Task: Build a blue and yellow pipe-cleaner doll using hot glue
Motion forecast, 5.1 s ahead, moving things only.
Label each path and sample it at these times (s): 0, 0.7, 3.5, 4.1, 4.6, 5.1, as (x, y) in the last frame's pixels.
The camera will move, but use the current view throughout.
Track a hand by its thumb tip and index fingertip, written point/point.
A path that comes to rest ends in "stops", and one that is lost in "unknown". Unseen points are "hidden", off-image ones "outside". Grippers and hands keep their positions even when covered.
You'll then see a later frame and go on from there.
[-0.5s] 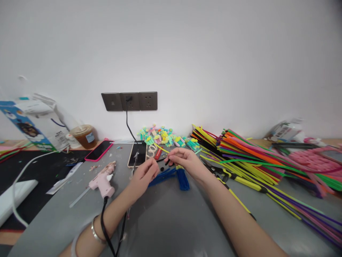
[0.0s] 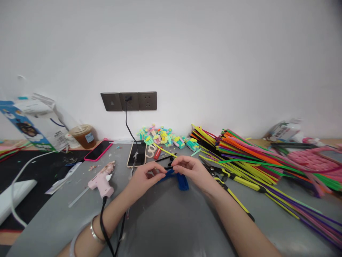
black and yellow pliers: (224, 186) (224, 186) (256, 190) (207, 208) (207, 210) (208, 215)
short black pipe cleaner piece: (168, 168) (169, 174) (169, 177) (170, 182) stops
left hand: (165, 174)/(165, 175) (168, 179)/(168, 177) (170, 182)/(170, 184) (169, 187)/(169, 196) (169, 189)/(161, 200) (167, 191)/(160, 200)
right hand: (172, 167)/(173, 166) (172, 172)/(174, 170) (255, 211)/(244, 202) (218, 228)/(209, 203) (219, 230)/(209, 202) (221, 235)/(207, 205)

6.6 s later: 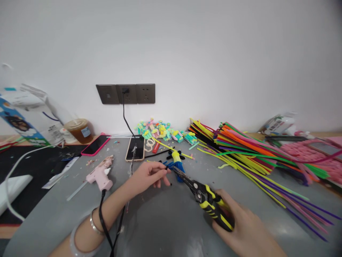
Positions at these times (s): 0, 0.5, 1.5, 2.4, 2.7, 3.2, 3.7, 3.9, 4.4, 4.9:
black and yellow pliers: (206, 198) (203, 199) (204, 199) (222, 189) (221, 179) (218, 184) (194, 184) (194, 183) (194, 182) (195, 180)
short black pipe cleaner piece: (168, 168) (170, 170) (169, 172) (162, 165) (159, 161) hidden hidden hidden hidden hidden
short yellow pipe cleaner piece: (150, 161) (150, 161) (150, 161) hidden hidden (154, 162) (169, 172) (169, 172) (167, 170) (165, 167)
left hand: (170, 171)/(169, 178) (173, 174)/(172, 176) (172, 176)/(170, 181) (166, 166)/(161, 167) (156, 160)/(157, 162) (161, 163)/(162, 160) (168, 172)/(167, 172) (167, 172)/(166, 173) (166, 170)/(164, 174) (166, 168)/(162, 174)
right hand: (216, 215)/(209, 196) (215, 219)/(204, 196) (217, 217)/(205, 194) (230, 206)/(227, 185) (227, 190)/(226, 173) (225, 193)/(224, 171) (208, 190)/(199, 170) (208, 188)/(200, 169) (209, 187)/(202, 169) (209, 187)/(202, 168)

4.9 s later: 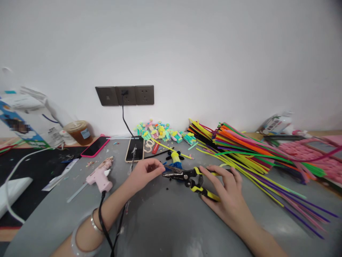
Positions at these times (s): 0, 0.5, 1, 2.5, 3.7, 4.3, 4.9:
black and yellow pliers: (194, 180) (194, 179) (193, 181) (194, 181) (194, 179) (205, 174) (219, 169)
short yellow pipe cleaner piece: (165, 168) hidden hidden hidden hidden (149, 163) (149, 163)
left hand: (165, 168)/(161, 175) (158, 161)/(160, 158) (163, 166)/(160, 169) (163, 164)/(160, 171) (168, 175)/(169, 178) (148, 154)/(149, 163) (152, 160)/(152, 155)
right hand: (208, 187)/(201, 168) (207, 185)/(201, 167) (207, 187)/(199, 168) (207, 187)/(200, 167) (206, 187)/(200, 167) (210, 181)/(212, 162) (218, 174)/(223, 163)

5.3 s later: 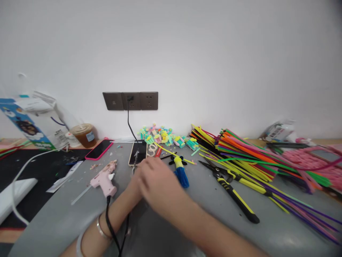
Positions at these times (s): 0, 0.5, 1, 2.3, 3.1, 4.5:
pink hot glue gun: (104, 180) (103, 174) (153, 147) (208, 160) stops
right hand: (139, 175)/(136, 171) (107, 184)/(110, 165) (154, 155)/(147, 157) (207, 163)/(202, 174) (205, 163)/(202, 176) (207, 164)/(207, 179)

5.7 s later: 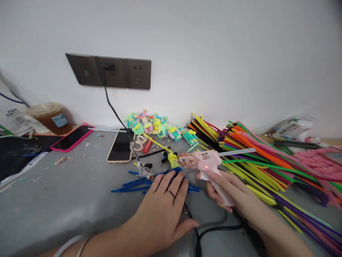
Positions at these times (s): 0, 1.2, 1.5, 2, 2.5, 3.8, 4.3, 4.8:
right hand: (205, 171)/(199, 183) (211, 170)/(204, 181) (206, 171)/(208, 190) (204, 170)/(206, 187) (205, 171)/(213, 193) (208, 174)/(209, 193) (207, 174)/(207, 193) (210, 174)/(207, 188)

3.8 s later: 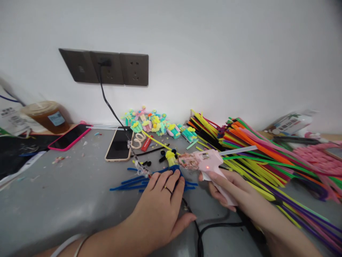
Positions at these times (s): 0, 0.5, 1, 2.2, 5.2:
pink hot glue gun: (208, 163) (208, 164) (211, 163) (213, 164) (74, 192)
right hand: (207, 171)/(208, 190) (206, 171)/(206, 189) (208, 171)/(206, 185) (212, 171)/(208, 186) (155, 195)/(157, 200)

